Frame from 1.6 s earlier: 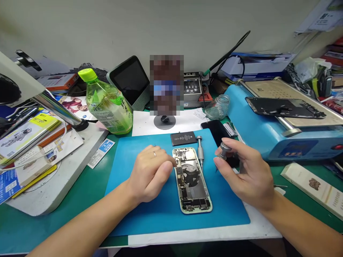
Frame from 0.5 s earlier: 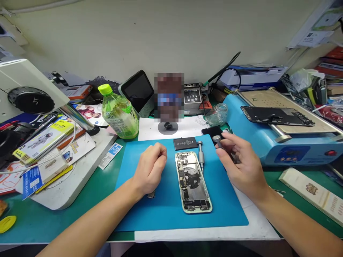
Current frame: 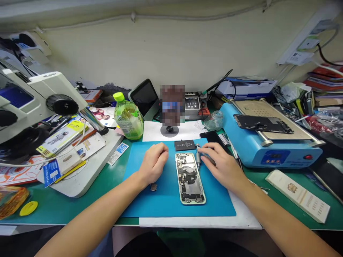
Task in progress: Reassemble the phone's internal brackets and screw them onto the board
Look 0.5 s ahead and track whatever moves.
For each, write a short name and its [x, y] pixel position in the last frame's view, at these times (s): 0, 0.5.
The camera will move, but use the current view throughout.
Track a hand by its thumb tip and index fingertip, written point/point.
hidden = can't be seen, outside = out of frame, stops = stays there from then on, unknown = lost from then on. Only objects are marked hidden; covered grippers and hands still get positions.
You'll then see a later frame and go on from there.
left hand: [173, 154]/[170, 151] [172, 150]/[170, 144]

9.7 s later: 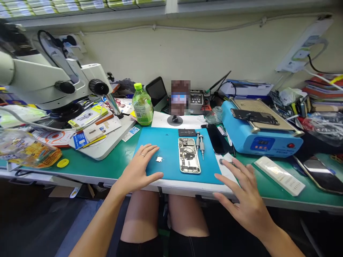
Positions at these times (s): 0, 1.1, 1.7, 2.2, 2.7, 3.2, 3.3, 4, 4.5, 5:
left hand: [163, 172]/[160, 150] [157, 161]/[160, 158] [157, 161]/[159, 159] [157, 160]/[159, 159] [154, 159]/[157, 154] [157, 160]/[156, 158] [157, 160]/[156, 159] [156, 161]/[155, 161] [156, 161]/[157, 157] [160, 162]/[161, 159]
right hand: [216, 189]/[215, 176] [202, 142]/[199, 138] [199, 145]/[199, 141] [199, 148]/[200, 145] [198, 145]/[197, 140] [198, 146]/[197, 142] stops

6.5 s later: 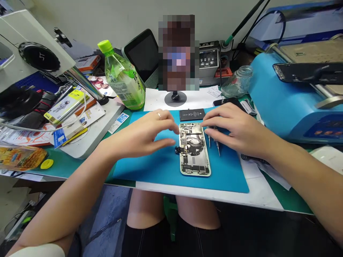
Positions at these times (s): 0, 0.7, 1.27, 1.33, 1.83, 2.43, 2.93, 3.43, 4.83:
small silver metal bracket: [177, 150] [180, 150] [195, 129] [196, 133] [198, 139] [196, 141] [195, 142] [191, 146] [189, 145]
left hand: [175, 140]/[179, 137] [178, 152]/[180, 150] [197, 135]/[197, 125] [199, 138]/[197, 128] [198, 141]/[196, 135] [191, 139]/[192, 138] [191, 140]/[192, 143] [189, 142]/[185, 149] [186, 140]/[183, 149]
right hand: [206, 131]/[199, 127] [206, 132]/[199, 129] [198, 121]/[196, 127] [199, 122]/[197, 127] [196, 135]/[197, 132] [192, 135]/[195, 139] [193, 139]/[194, 137] [193, 142]/[192, 143] [194, 151]/[192, 143]

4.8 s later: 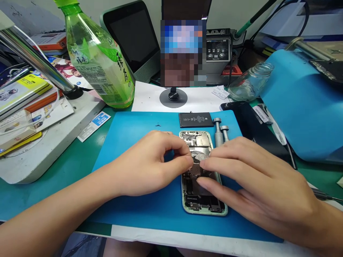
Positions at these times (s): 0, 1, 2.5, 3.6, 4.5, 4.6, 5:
small silver metal bracket: [196, 168] [192, 168] [188, 180] [186, 181] stops
left hand: [192, 159]/[187, 174] [188, 159]/[184, 171] [184, 155]/[181, 167] [185, 152]/[182, 164] stops
right hand: [204, 177]/[203, 167] [201, 180]/[200, 166] [196, 182]/[193, 175] [198, 183]/[186, 176] [208, 190]/[192, 182] [205, 189]/[193, 182] [206, 185]/[193, 179]

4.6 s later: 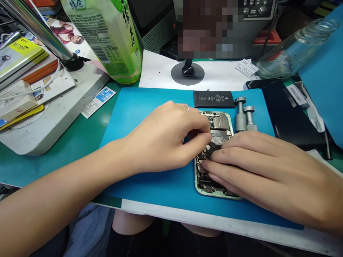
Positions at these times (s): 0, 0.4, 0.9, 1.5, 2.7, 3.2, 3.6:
left hand: [204, 134]/[201, 146] [205, 135]/[201, 145] [205, 134]/[200, 145] [205, 134]/[200, 146] [203, 167]/[233, 129] [203, 165]/[231, 131] [202, 164]/[229, 128]

